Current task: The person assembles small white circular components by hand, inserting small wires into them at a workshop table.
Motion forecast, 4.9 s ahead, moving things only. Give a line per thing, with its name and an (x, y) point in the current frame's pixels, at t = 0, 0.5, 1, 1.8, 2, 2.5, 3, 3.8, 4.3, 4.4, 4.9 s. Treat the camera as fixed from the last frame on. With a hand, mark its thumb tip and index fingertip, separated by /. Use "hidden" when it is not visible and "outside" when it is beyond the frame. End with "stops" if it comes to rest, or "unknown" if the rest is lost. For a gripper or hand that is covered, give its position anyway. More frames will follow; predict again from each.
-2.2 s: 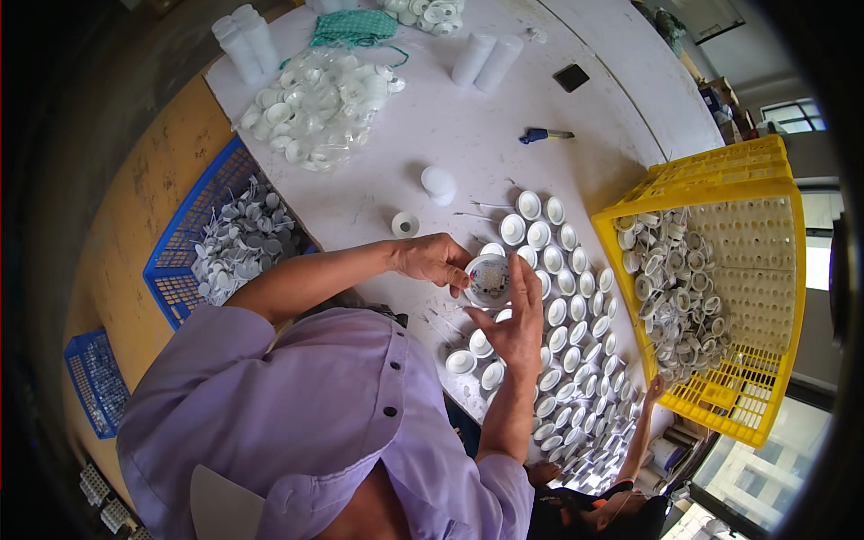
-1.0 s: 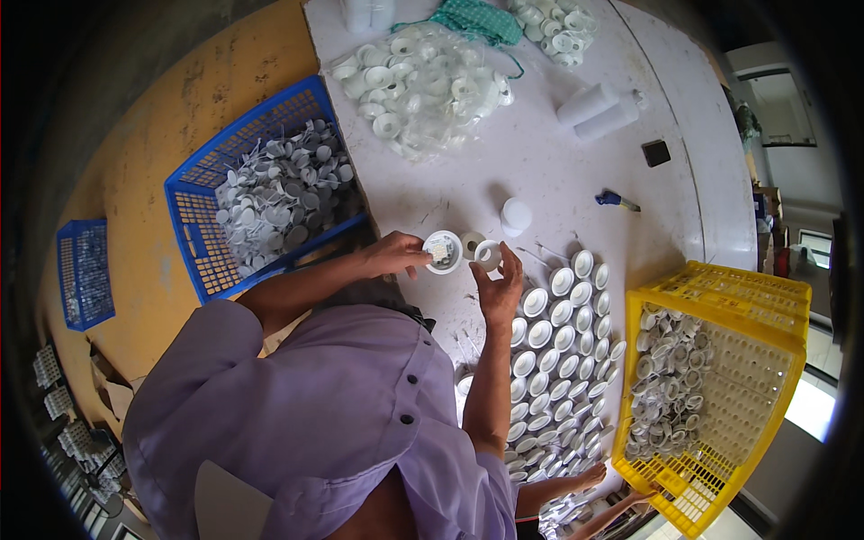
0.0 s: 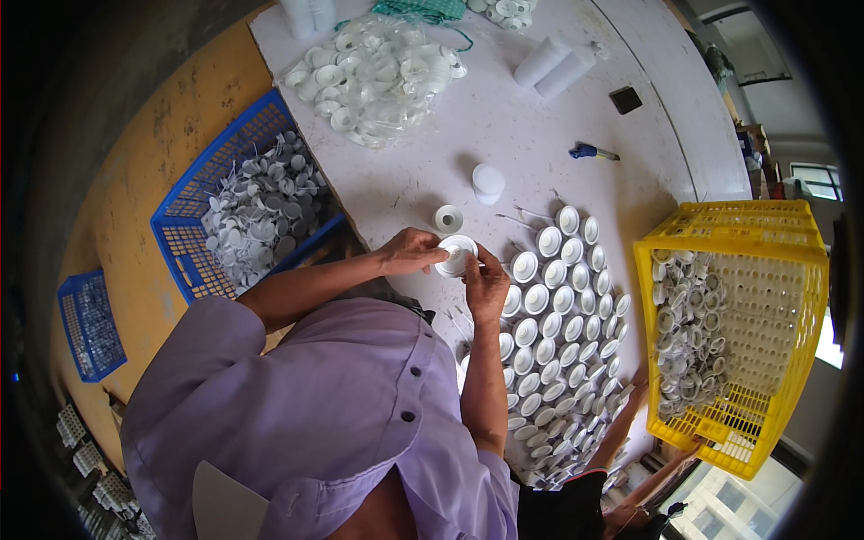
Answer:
white round lamp housing with wire: (456, 255) (459, 258) (485, 262) (622, 239) stops
white round lamp housing with wire: hidden hidden hidden hidden hidden hidden hidden (564, 315) (450, 293) (435, 270) (423, 249)
white cone reflector insert: (456, 255) (460, 258) (485, 263) (622, 239) stops
left hand: (445, 256)/(444, 256) (449, 259)/(448, 258) (471, 262)/(461, 267) (517, 224)/(519, 207) (496, 247)/(502, 240) (489, 264)/(494, 262) (491, 272)/(496, 268) (548, 321)/(564, 296) (431, 296)/(434, 296) (418, 281)/(419, 282) (409, 260)/(410, 264)
right hand: (467, 259)/(473, 248) (472, 262)/(477, 251) (482, 278)/(511, 253) (604, 238)/(626, 242) (604, 236)/(621, 243) (666, 267)/(672, 274) (682, 259)/(683, 269) (588, 319)/(586, 297) (472, 275)/(470, 258) (469, 254)/(477, 237) (445, 236)/(471, 209)

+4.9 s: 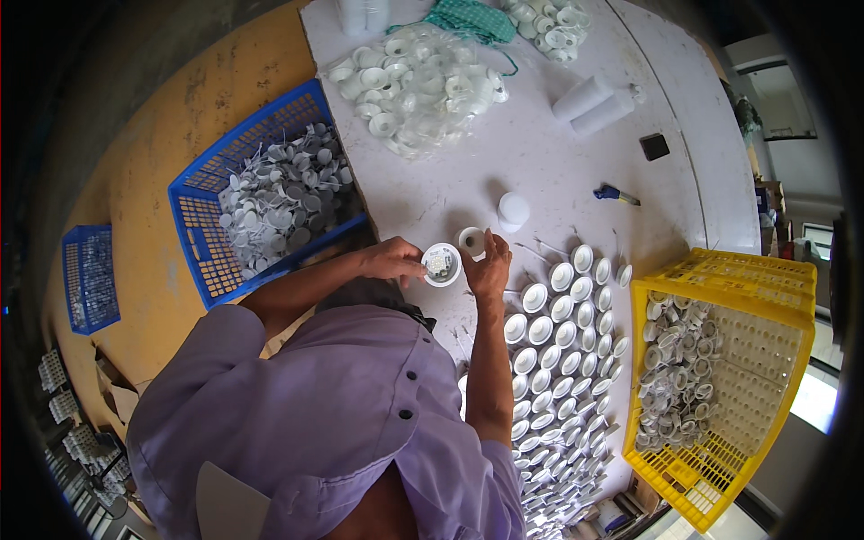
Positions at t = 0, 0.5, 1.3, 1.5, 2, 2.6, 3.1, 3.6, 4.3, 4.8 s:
white round lamp housing with wire: (440, 263) (467, 266) (488, 286) (490, 289) (492, 291) (500, 296) (514, 317) (622, 416) (610, 406) hidden
white cone reflector insert: (473, 240) (474, 271) (490, 287) (492, 290) (495, 292) (502, 298) (518, 319) (626, 417) (613, 407) hidden
left hand: (425, 272)/(425, 275) (455, 273)/(456, 273) (475, 291)/(475, 285) (479, 291)/(478, 286) (485, 290)/(486, 289) (488, 297)/(483, 294) (502, 316)/(497, 312) (513, 310)/(517, 295) (485, 319)/(488, 313) (482, 317)/(487, 311)
right hand: (461, 253)/(489, 232) (462, 289)/(491, 256) (494, 294)/(502, 282) (495, 296)/(503, 285) (500, 299)/(509, 290) (504, 307)/(516, 299) (501, 330)/(538, 310) (611, 409)/(632, 413) (604, 404)/(619, 408) (646, 386)/(643, 388)

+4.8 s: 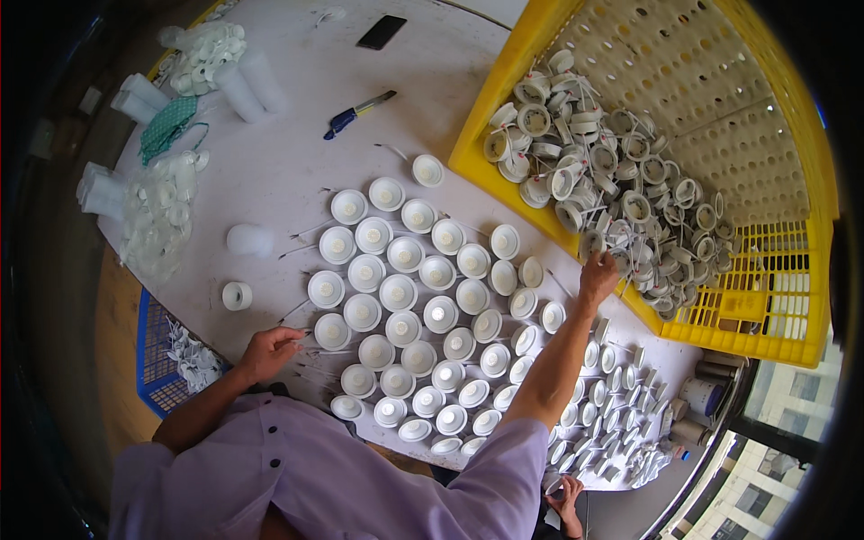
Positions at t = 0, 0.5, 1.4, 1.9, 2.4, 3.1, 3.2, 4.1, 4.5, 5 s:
white round lamp housing with wire: (593, 247) (534, 288) (282, 356) (277, 353) (268, 347) (232, 330) (230, 327) (216, 312) (219, 310) (228, 316)
white cone reflector insert: (236, 296) (236, 296) (236, 296) (236, 296) (236, 296) (236, 296) (236, 296) (245, 292) (232, 292) (213, 323)
left hand: (293, 347)/(300, 336) (324, 360)/(333, 325) (271, 357)/(290, 341) (270, 352)/(285, 341) (262, 348)/(269, 347) (228, 338)/(239, 330) (226, 336)/(236, 329) (212, 321)/(224, 317) (215, 320)/(227, 318) (229, 329)/(238, 326)
right hand: (599, 251)/(601, 256) (549, 295)/(548, 281) (287, 358)/(284, 342) (277, 352)/(272, 337) (269, 348)/(265, 332) (251, 303)/(257, 279) (250, 302)/(251, 269) (256, 304)/(255, 272) (245, 309)/(244, 275) (233, 339)/(221, 299)

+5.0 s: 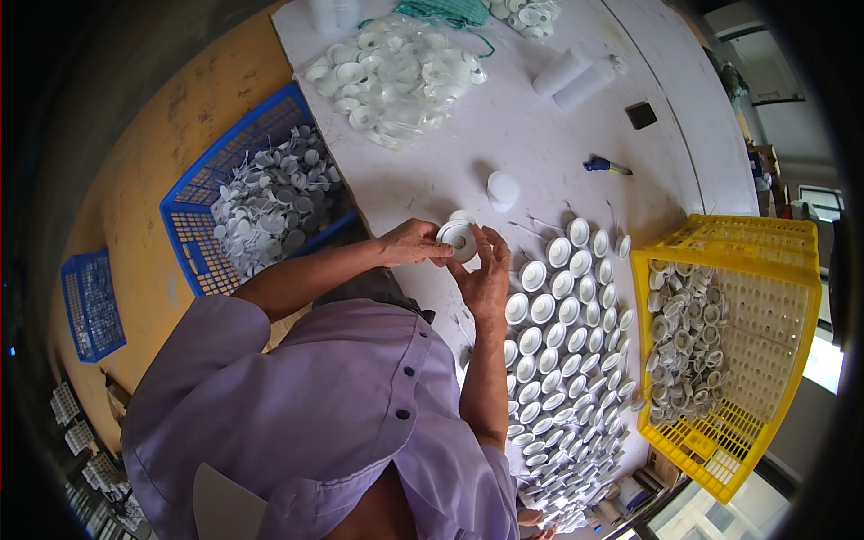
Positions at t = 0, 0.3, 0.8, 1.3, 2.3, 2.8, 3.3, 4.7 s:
white round lamp housing with wire: (458, 240) (469, 250) (477, 260) (481, 264) (573, 342) (649, 392) (632, 367) (655, 379)
white cone reflector insert: (459, 242) (468, 250) (476, 259) (480, 263) (571, 342) (648, 392) (632, 367) (655, 379)
left hand: (451, 251)/(446, 250) (461, 257)/(459, 255) (462, 260)/(461, 258) (466, 263)/(468, 261) (517, 308)/(518, 298) (494, 300)/(496, 297) (493, 301)/(496, 298) (590, 343)/(589, 327)
right hand: (449, 264)/(476, 227) (480, 263)/(501, 246) (485, 262)/(490, 258) (488, 266)/(495, 262) (544, 342)/(583, 330) (636, 392)/(657, 389) (618, 372)/(636, 362) (589, 348)/(598, 335)

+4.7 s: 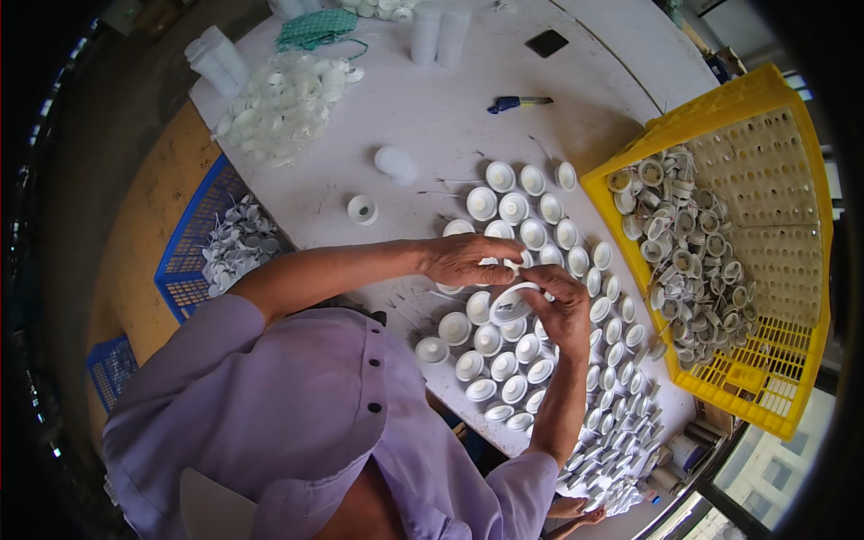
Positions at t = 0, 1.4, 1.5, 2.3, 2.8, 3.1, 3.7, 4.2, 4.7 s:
white round lamp housing with wire: (513, 302) (322, 239) (321, 239) (325, 221) (342, 229) (362, 235) (371, 236) (377, 239) (402, 247)
white cone reflector insert: (362, 209) (365, 210) (364, 211) (330, 221) (340, 228) (361, 235) (369, 236) (376, 239) (402, 247)
left hand: (506, 284)/(514, 268) (317, 251)/(328, 254) (317, 251)/(328, 253) (326, 234)/(337, 236) (346, 241)/(356, 241) (360, 242)/(369, 241) (370, 239)/(373, 242) (375, 243)/(378, 248) (400, 251)/(400, 254)
right hand: (525, 294)/(528, 274) (371, 227)/(388, 196) (371, 227)/(387, 196) (347, 246)/(356, 205) (363, 240)/(385, 211) (381, 238)/(389, 231) (390, 238)/(399, 232) (395, 245)/(404, 236) (400, 272)/(416, 229)

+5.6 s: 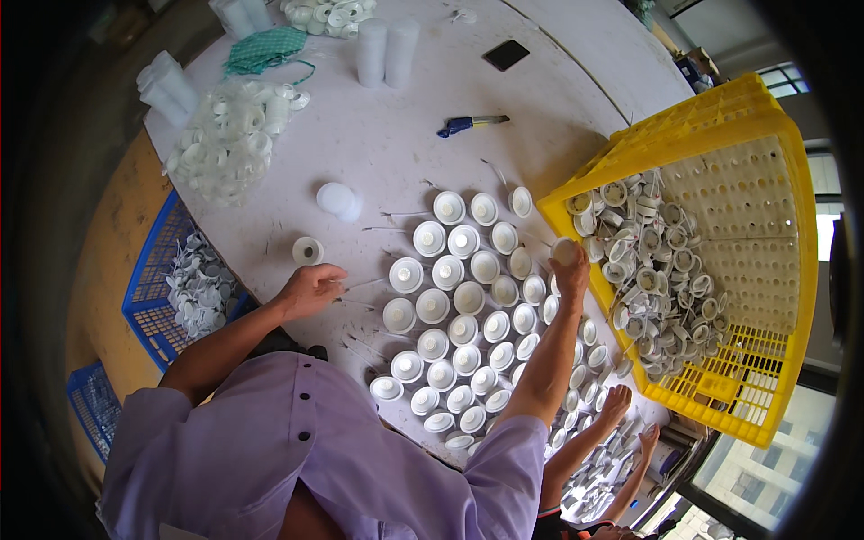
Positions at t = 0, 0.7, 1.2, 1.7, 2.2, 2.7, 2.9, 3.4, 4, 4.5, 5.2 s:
white round lamp housing with wire: hidden hidden (619, 248) (561, 293) (375, 313) (348, 317) (347, 315) (326, 322) (288, 286) (276, 279) (301, 276)
white cone reflector insert: (308, 251) (308, 251) (308, 251) (308, 251) (308, 251) (308, 251) (308, 251) (308, 251) (308, 251) (314, 249) (287, 274)
left hand: (334, 287)/(343, 278) (324, 290)/(332, 285) (320, 298)/(323, 293) (401, 305)/(411, 284) (353, 324)/(372, 319) (338, 314)/(344, 318) (333, 312)/(336, 312) (319, 317)/(319, 314) (278, 293)/(287, 301) (265, 286)/(275, 286) (292, 277)/(304, 277)
right hand: (552, 261)/(575, 240) (582, 255)/(596, 258) (603, 246)/(631, 249) (533, 302)/(585, 273) (352, 350)/(406, 283) (333, 339)/(353, 276) (327, 340)/(341, 281) (315, 345)/(315, 289) (321, 295)/(342, 244) (322, 263)/(335, 231) (302, 298)/(310, 253)

